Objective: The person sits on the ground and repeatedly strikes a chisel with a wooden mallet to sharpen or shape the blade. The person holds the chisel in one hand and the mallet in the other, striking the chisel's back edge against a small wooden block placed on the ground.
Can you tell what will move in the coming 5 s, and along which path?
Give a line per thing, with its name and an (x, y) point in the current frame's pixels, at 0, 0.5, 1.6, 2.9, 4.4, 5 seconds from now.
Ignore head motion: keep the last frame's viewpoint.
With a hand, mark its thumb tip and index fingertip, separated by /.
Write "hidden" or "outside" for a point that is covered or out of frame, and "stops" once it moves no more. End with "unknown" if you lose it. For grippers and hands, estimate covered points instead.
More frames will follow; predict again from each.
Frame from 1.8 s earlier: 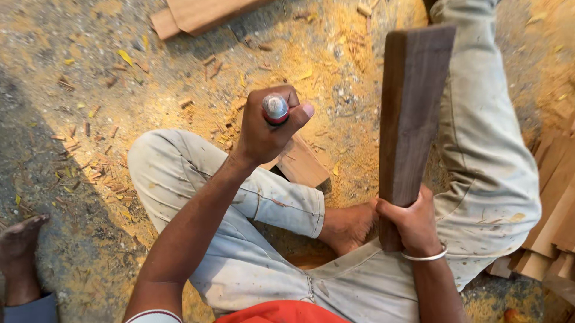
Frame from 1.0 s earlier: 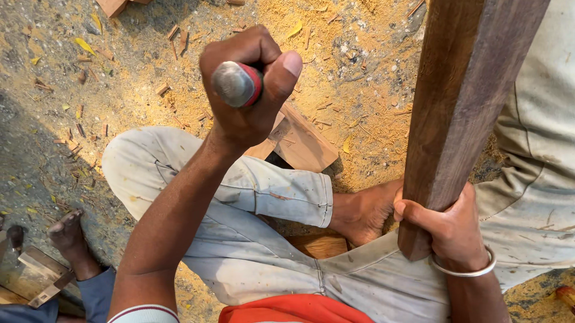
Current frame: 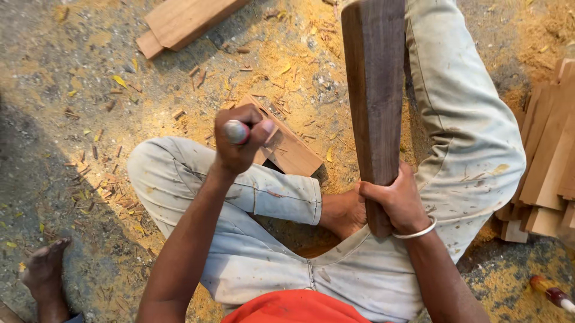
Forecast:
chisel with red and green handle: (240, 133) (245, 134) (251, 126) (264, 93) (298, 77) (296, 78)
long dark wooden mallet: (376, 112) (364, 121) (304, 117) (399, 98) (392, 105) (423, 116)
left hand: (270, 126)/(254, 138) (273, 126)/(256, 139) (277, 122)/(269, 128) (293, 84)/(275, 101) (315, 76)/(303, 87) (309, 78)/(298, 87)
right hand: (360, 185)/(367, 178) (354, 188)/(368, 173) (363, 150)/(381, 129) (371, 173)/(377, 164) (368, 181)/(368, 175) (389, 171)/(393, 164)

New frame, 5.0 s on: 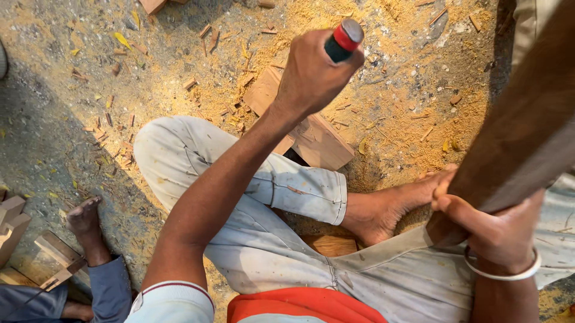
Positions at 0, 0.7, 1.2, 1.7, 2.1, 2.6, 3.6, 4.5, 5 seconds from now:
chisel with red and green handle: (339, 47) (324, 55) (336, 60) (324, 63) (314, 64) (116, 122) (266, 64) (266, 119) (270, 123)
long dark wooden mallet: (521, 130) (499, 85) (494, 93) (510, 186) (452, 101) (456, 91) (454, 65) (449, 73) (450, 73)
left hand: (357, 50)/(340, 60) (346, 60)/(326, 70) (361, 58)/(346, 66) (344, 66)/(330, 76) (333, 68)/(316, 78) (185, 79)/(170, 106) (288, 69)/(259, 77) (306, 103)/(277, 126) (313, 114)/(278, 128)
right hand: (448, 195)/(457, 187) (452, 156)/(473, 134) (450, 154)/(461, 136) (479, 153)/(480, 159) (430, 177)/(448, 151) (432, 170)/(449, 145) (423, 154)/(443, 139) (421, 158)/(438, 144) (421, 162)/(440, 144)

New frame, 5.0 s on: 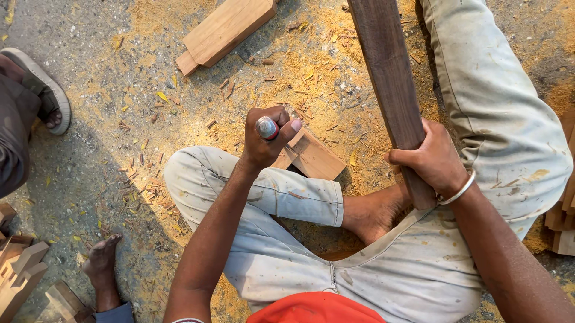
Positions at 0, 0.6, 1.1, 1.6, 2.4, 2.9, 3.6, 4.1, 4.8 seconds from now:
chisel with red and green handle: (270, 131) (270, 124) (269, 106) (221, 110) (259, 164) (267, 164) (255, 176) (256, 166) (258, 152)
long dark wooden mallet: (393, 90) (561, 16) (417, 8) (370, 81) (368, 80) (375, 81) stops
left hand: (299, 122)/(276, 135) (295, 117)/(278, 131) (291, 84)/(278, 107) (223, 96)/(222, 115) (275, 162)/(263, 175) (285, 158)/(271, 173) (278, 157)/(270, 158) (237, 143)/(254, 123) (257, 147)/(252, 159)
right hand: (389, 156)/(401, 143) (416, 118)/(426, 94) (407, 130)/(429, 107) (388, 119)/(407, 102) (376, 108)/(393, 91) (370, 111)/(384, 93) (231, 125)/(250, 87) (180, 200)/(194, 145) (306, 144)/(320, 115)

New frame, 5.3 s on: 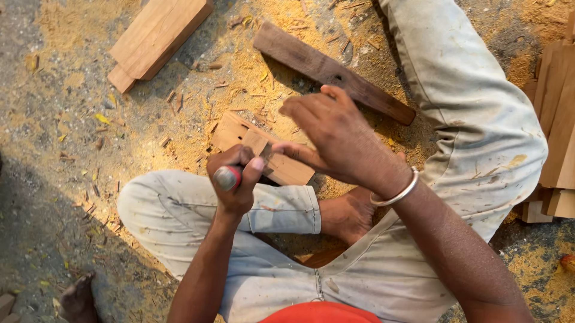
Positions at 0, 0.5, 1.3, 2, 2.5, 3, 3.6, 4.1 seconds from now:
chisel with red and green handle: (239, 172) (243, 162) (233, 161) (224, 159) (279, 69) (280, 93) (219, 146) (240, 166)
left hand: (258, 158)/(244, 175) (270, 151)/(260, 162) (277, 145)/(267, 121) (185, 145)/(202, 159) (258, 182)/(259, 160) (254, 165)/(243, 165) (223, 124)/(217, 135) (266, 147)/(253, 168)
right hand: (276, 153)/(285, 111) (226, 176)/(229, 115) (111, 244)/(106, 124) (277, 162)/(282, 146) (300, 113)/(312, 112) (305, 113)/(317, 116) (305, 113)/(330, 91) (321, 93)/(354, 83)

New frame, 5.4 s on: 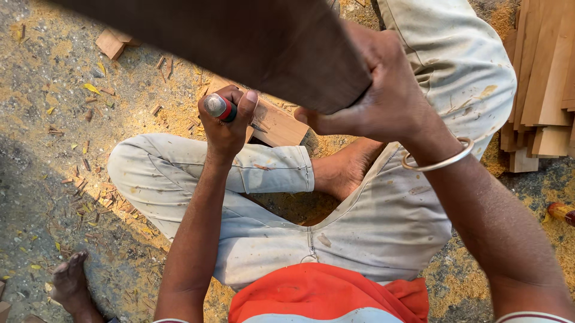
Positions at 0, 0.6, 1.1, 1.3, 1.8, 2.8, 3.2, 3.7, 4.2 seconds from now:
chisel with red and green handle: (228, 112) (214, 117) (201, 121) (196, 122) (162, 110) (279, 44) (288, 53) stops
long dark wooden mallet: (261, 45) (295, 98) (268, 104) (264, 44) (302, 27) (305, 11) stops
light wooden rail with tenons: (245, 133) (245, 133) (245, 133) (245, 133) (245, 133) (245, 133) (224, 128) (234, 134) outside
left hand: (249, 98)/(237, 107) (249, 109)/(245, 108) (249, 112)/(246, 110) (194, 111)/(190, 117) (146, 92)/(153, 109) (208, 176)/(203, 168) (227, 180)/(211, 162) (221, 180)/(192, 154) (157, 11)/outside
right hand: (306, 116)/(322, 74) (329, 107)/(346, 79) (322, 120)/(343, 90) (311, 93)/(334, 60) (303, 54)/(313, 29) (298, 54)/(300, 35) (302, 54)/(313, 29) (305, 46)/(318, 26) (368, 40)/(373, 26)

